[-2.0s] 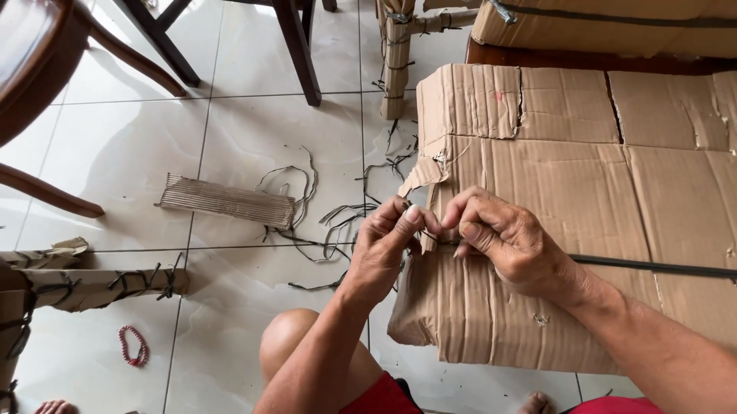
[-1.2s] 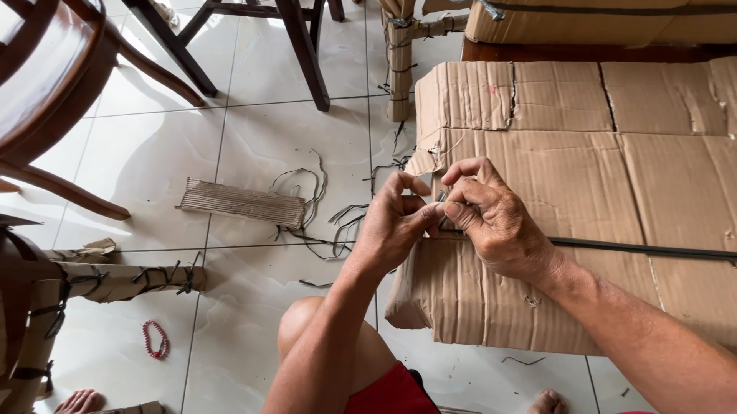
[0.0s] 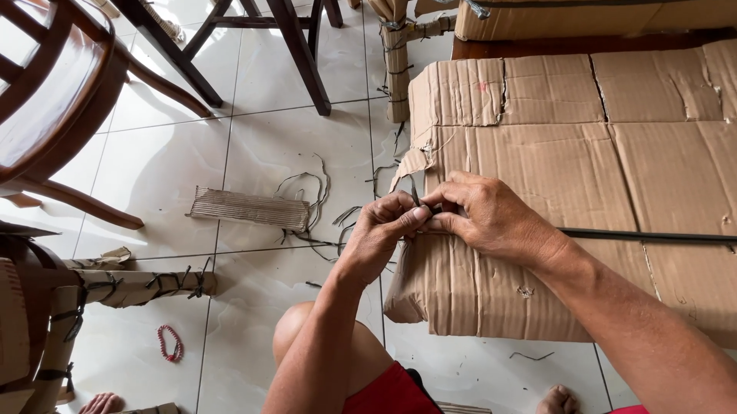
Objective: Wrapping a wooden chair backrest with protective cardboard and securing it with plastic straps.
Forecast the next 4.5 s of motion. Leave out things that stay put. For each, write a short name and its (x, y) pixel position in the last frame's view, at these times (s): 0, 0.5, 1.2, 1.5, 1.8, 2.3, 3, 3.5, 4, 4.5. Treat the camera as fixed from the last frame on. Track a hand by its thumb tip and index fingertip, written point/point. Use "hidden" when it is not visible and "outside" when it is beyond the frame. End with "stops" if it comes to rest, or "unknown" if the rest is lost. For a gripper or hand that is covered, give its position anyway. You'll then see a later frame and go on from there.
left hand: (422, 210)/(420, 215) (417, 203)/(412, 212) (421, 217)/(411, 219) (420, 218)/(409, 216) (422, 223)/(402, 208) (422, 228)/(412, 213) (418, 229)/(422, 228) (416, 226)/(412, 226) (411, 230)/(393, 215) (407, 224)/(407, 228)
right hand: (431, 221)/(422, 209) (437, 212)/(447, 218) (440, 212)/(447, 221) (436, 228)/(443, 232) (432, 231)/(441, 234) (435, 208)/(436, 220) (432, 220)/(430, 222) (430, 222)/(433, 220) (442, 222)/(444, 220) (438, 220)/(442, 219)

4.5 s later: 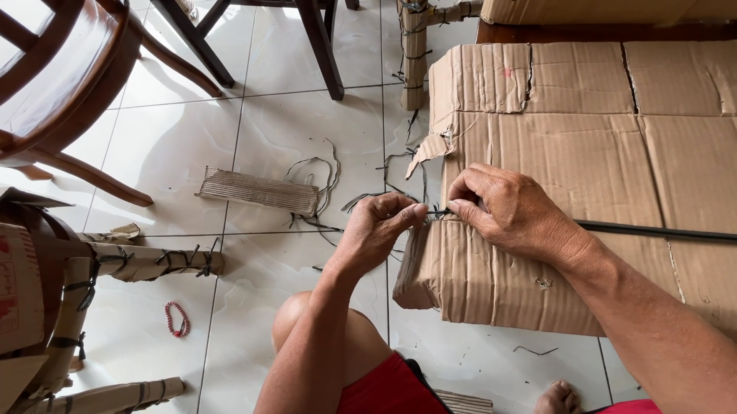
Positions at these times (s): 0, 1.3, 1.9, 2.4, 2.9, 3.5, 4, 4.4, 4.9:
large creased cardboard sheet: (640, 184) (640, 184) (640, 184) (640, 184) (640, 184) (640, 184) (640, 184) (664, 183) (638, 183)
left hand: (425, 210)/(423, 215) (429, 225)/(433, 218) (430, 210)/(432, 213) (426, 203)/(423, 212) (432, 206)/(428, 199) (432, 204)/(427, 217) (429, 203)/(425, 214) (473, 259)/(455, 209) (492, 179)/(441, 137)
right hand: (457, 208)/(461, 207) (454, 208)/(464, 208) (455, 204)/(465, 204) (465, 207)/(470, 205) (452, 209)/(459, 207) (453, 206)/(470, 210) (455, 213)/(459, 206) (710, 268)/(717, 209) outside

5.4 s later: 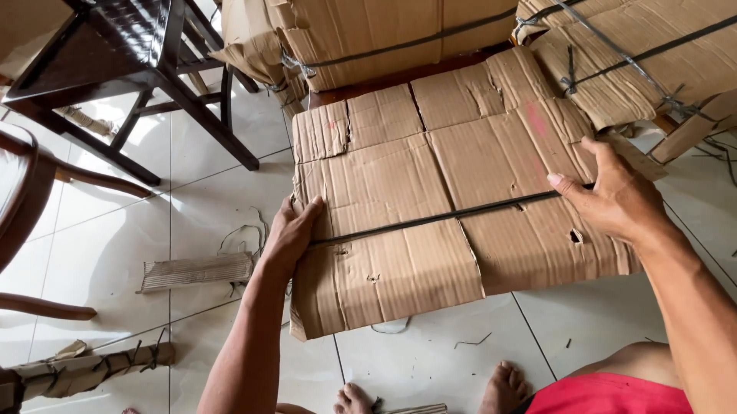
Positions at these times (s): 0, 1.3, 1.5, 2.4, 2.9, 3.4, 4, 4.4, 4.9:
large creased cardboard sheet: (447, 186) (453, 197) (453, 200) (452, 202) (455, 205) (450, 197) (439, 192) (444, 197) (443, 184)
left hand: (320, 202)/(312, 204) (329, 127)/(314, 148) (329, 122)/(313, 150) (319, 119)/(317, 154) (348, 125)/(338, 124) (402, 238)/(382, 222) (376, 288)/(356, 245) (410, 295)/(387, 237) (421, 312)/(396, 229)
right hand: (559, 186)/(588, 146) (508, 66)/(539, 74) (502, 66)/(543, 73) (507, 68)/(531, 109) (507, 67)/(535, 94) (513, 67)/(539, 90) (506, 94)/(517, 64) (467, 284)/(436, 215) (451, 307)/(427, 225)

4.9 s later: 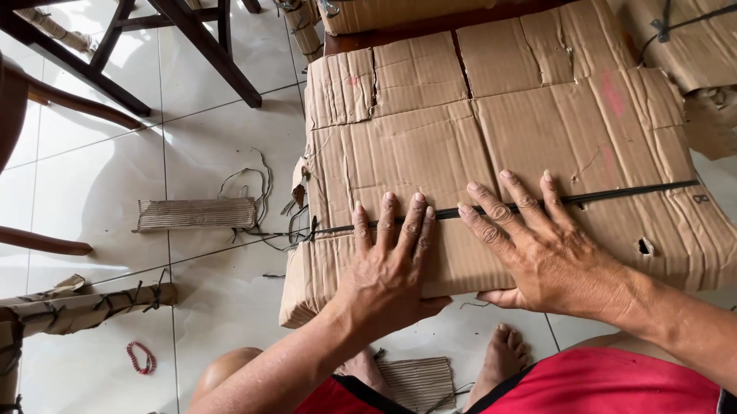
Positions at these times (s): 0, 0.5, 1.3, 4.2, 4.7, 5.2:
long dark plastic strap: hidden hidden hidden (332, 219) (303, 242) (373, 306)
left hand: (449, 306)/(430, 213) (441, 304)/(418, 230) (389, 310)/(361, 254) (314, 257)/(301, 248) (356, 287)/(353, 291) (435, 383)/(437, 375)
right hand: (483, 303)/(468, 211) (505, 311)/(488, 223) (586, 271)/(597, 207) unknown

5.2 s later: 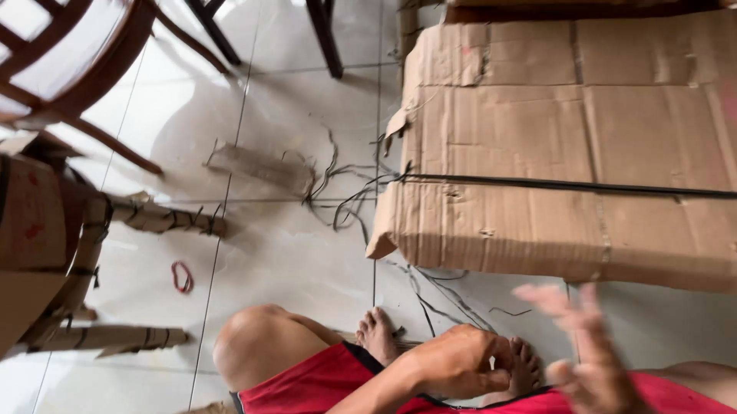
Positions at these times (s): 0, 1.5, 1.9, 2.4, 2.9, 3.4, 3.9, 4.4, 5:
long dark plastic strap: (443, 293) (461, 312) (455, 321) (475, 307) (501, 311) (503, 298) (528, 299) (593, 364) (602, 383)
left hand: (499, 383)/(499, 377) (422, 260)/(423, 250) (406, 267)/(403, 254) (440, 287)/(432, 272) (501, 325)/(491, 297) (512, 306)/(513, 313) (519, 303)/(521, 313) (528, 331)/(522, 345) (505, 326)/(530, 361)
right hand: (559, 369)/(541, 302) (460, 299)/(476, 299) (462, 300)/(461, 308) (503, 290)/(501, 298) (533, 295)/(528, 290) (547, 303)/(528, 275) (544, 304)/(533, 320) (685, 333)/(665, 343) (695, 342)/(670, 336)

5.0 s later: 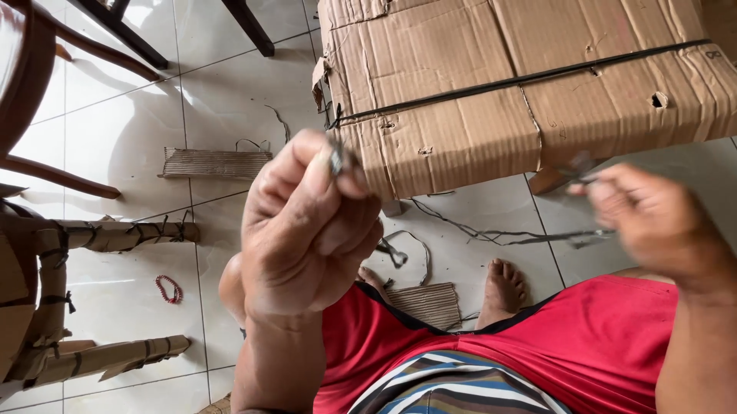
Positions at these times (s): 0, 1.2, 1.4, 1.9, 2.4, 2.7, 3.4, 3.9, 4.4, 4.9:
long dark plastic strap: (495, 237) (481, 145) (474, 133) (484, 97) (503, 80) (501, 82) (506, 98) (508, 91) (484, 111) (476, 114)
left hand: (322, 169)/(343, 189) (263, 107)/(225, 99) (390, 125)/(366, 70) (416, 108)/(414, 127) (329, 106)/(332, 121) (329, 99)/(342, 118) (302, 109)/(300, 118) (272, 118)/(272, 132) (384, 104)/(369, 91) (593, 186)/(593, 178)
right hand: (597, 194)/(579, 196) (698, 83)/(691, 93) (679, 80)/(664, 89) (620, 82)/(611, 90) (728, 39)/(708, 39) (720, 49)/(704, 65) (733, 84)/(717, 96) outside (733, 92)/(718, 101) (736, 112)/(722, 119)

